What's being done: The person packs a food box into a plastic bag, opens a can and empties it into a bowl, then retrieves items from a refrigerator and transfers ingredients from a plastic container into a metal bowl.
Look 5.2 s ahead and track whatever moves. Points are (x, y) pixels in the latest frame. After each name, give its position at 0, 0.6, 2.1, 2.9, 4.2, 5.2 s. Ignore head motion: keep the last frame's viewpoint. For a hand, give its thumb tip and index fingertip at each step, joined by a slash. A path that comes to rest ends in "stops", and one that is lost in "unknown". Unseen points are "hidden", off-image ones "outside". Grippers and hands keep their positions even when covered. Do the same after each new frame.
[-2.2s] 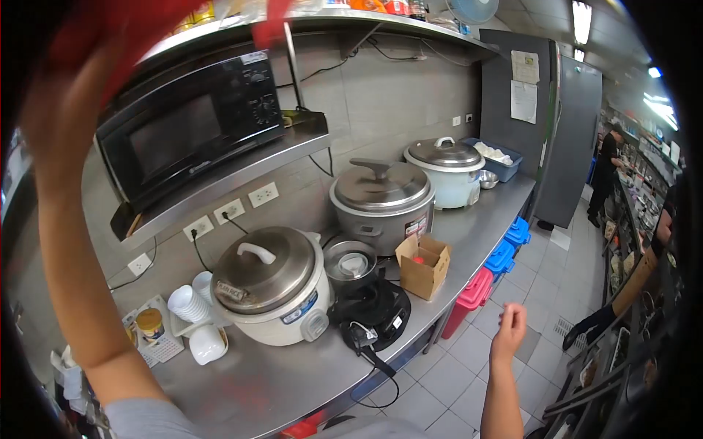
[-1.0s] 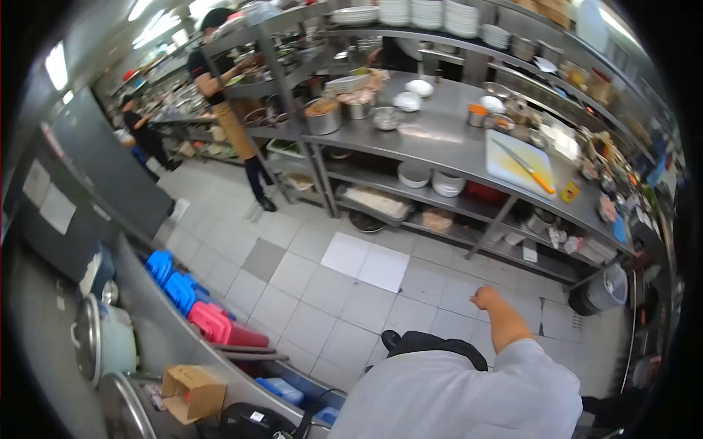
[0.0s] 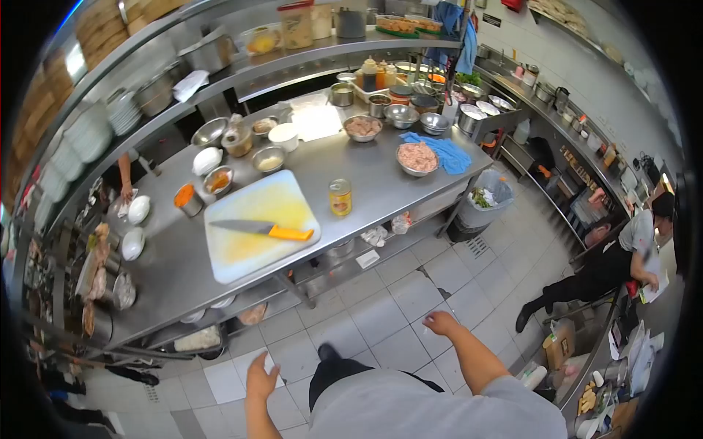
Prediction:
yellow can: (341, 198) (341, 197) (363, 186) (365, 184) (353, 206) (353, 199)
round metal can lid: (339, 185) (341, 186) (361, 174) (363, 172) (353, 194) (351, 187)
left hand: (278, 366)/(264, 348) (345, 191)/(328, 171) (373, 174)/(361, 165) (371, 170)/(362, 165) (367, 188)/(346, 174) (367, 182)/(352, 172)
right hand: (422, 320)/(426, 317) (381, 219)/(381, 215) (368, 173)/(365, 159) (365, 169)/(365, 161) (349, 184)/(355, 180) (353, 173)/(354, 173)

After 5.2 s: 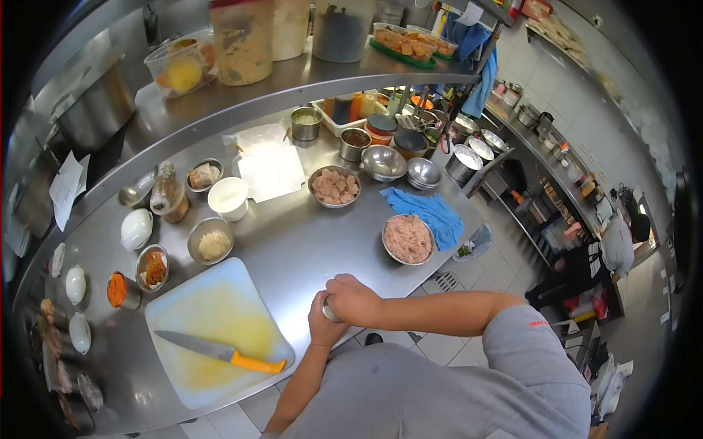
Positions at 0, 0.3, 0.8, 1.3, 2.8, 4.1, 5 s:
yellow can: (331, 311) (330, 295) (330, 285) (328, 285) (326, 271) (338, 316) (338, 296)
round metal can lid: (331, 309) (337, 300) (341, 295) (410, 237) hidden hidden hidden
small steel bowl: (423, 172) (423, 172) (423, 172) (423, 172) (476, 166) (326, 288) (331, 282)
left hand: (353, 309)/(332, 292) (346, 299)/(326, 284) (348, 289)/(327, 275) (344, 287)/(321, 270) (344, 269)/(317, 265) (336, 308)/(343, 317) (316, 290)/(339, 281)
right hand: (336, 304)/(337, 302) (346, 313)/(353, 313) (347, 311)/(349, 311) (416, 246)/(418, 244) (478, 182)/(478, 180) (344, 290)/(348, 292) (348, 284)/(351, 289)

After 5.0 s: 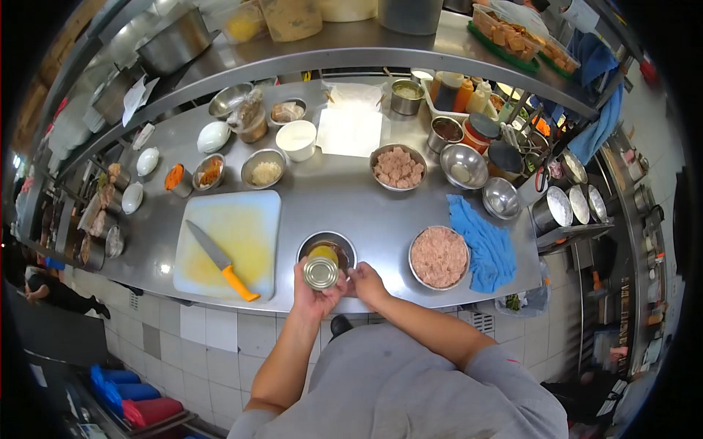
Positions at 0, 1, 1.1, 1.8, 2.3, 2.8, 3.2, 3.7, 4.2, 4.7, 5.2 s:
yellow can: (321, 269) (315, 270) (316, 273) (318, 278) (334, 275) (371, 272) (357, 264) (325, 245) (346, 232) (370, 267) (365, 264)
small steel bowl: (327, 254) (326, 254) (326, 255) (319, 259) (319, 259) (319, 259) (320, 261) (311, 267) (310, 265) (307, 252) (333, 237)
left hand: (305, 252)/(331, 256) (300, 256)/(328, 261) (300, 258)/(328, 263) (300, 264)/(330, 272) (335, 274)/(341, 274) (299, 274)/(301, 276) (313, 274)/(320, 277) (310, 279)/(319, 279) (313, 278)/(318, 275) (299, 267)/(302, 267) (307, 255)/(311, 250)
right hand: (349, 265)/(351, 271) (347, 270)/(348, 276) (351, 268)/(349, 276) (363, 269)/(359, 279) (358, 268)/(352, 269) (362, 288)/(379, 254) (371, 281)/(370, 246) (342, 257)/(317, 251) (360, 247)/(351, 218) (362, 284)/(382, 253) (362, 282)/(379, 250)

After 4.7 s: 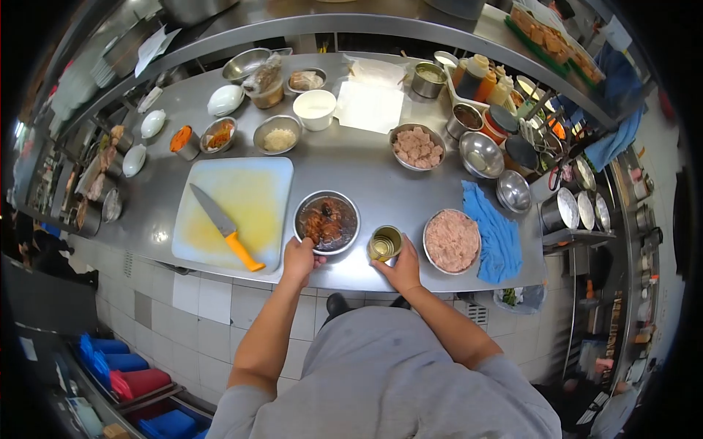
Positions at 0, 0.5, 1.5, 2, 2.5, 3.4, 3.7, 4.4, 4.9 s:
small steel bowl: (326, 222) (356, 207) (365, 203) (367, 203) (366, 203) stops
left hand: (310, 238)/(314, 239) (323, 225)/(327, 221) (333, 218)/(335, 217) stops

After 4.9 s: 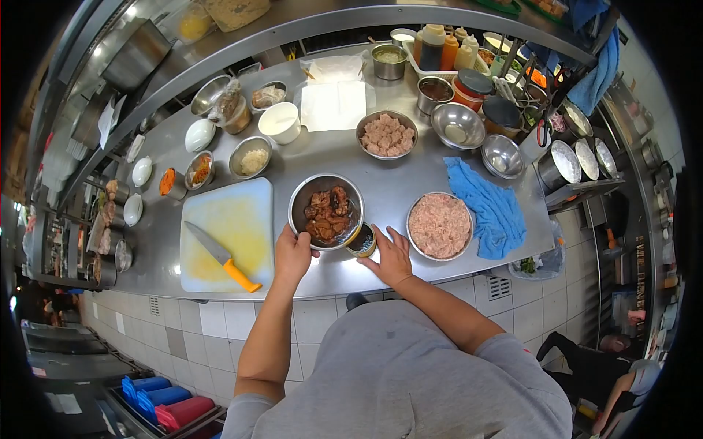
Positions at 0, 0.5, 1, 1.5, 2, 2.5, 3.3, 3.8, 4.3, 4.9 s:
yellow can: (362, 240) (362, 240) (362, 240) (362, 240) (362, 240) (362, 240) (358, 203) (523, 184) (534, 177) (534, 177)
small steel bowl: (326, 212) (326, 212) (327, 214) (319, 199) (305, 164) stops
blue cleaning cloth: (491, 211) (491, 211) (491, 211) (491, 211) (491, 211) (491, 211) (493, 207) (541, 224) (541, 221) (528, 227)
left hand: (304, 231)/(306, 225) (304, 231)/(307, 225) (304, 232)/(309, 229) (300, 217)/(305, 220) (299, 178)/(311, 183) (374, 263)/(349, 224) (375, 202)/(343, 183) (543, 194)/(535, 163) (540, 183)/(537, 154) (538, 233)/(541, 222)

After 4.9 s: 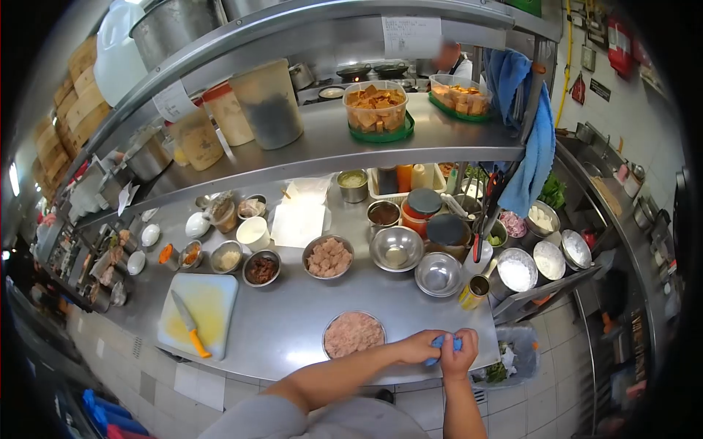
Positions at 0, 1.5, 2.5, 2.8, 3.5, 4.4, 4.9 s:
small steel bowl: (438, 274) (438, 274) (438, 274) (423, 286) (427, 284) (424, 296) (418, 300)
blue cleaning cloth: (443, 346) (437, 340) (348, 343) stops
steel bowl of minced meat: (354, 335) (264, 365) (190, 411) (209, 398) (198, 418) (187, 437) (184, 430)
left hand: (443, 353)/(454, 341) (261, 390)/(261, 368) (193, 422)/(191, 410) (209, 411)/(207, 398) (210, 428)/(203, 415) outside/(194, 437) (188, 438)/(188, 429)
right hand: (447, 334)/(456, 334) (432, 342)/(440, 336) (428, 298)/(436, 294) (412, 301)/(416, 294) (408, 308)/(415, 302) (404, 318)/(413, 308) (397, 324)/(406, 313)

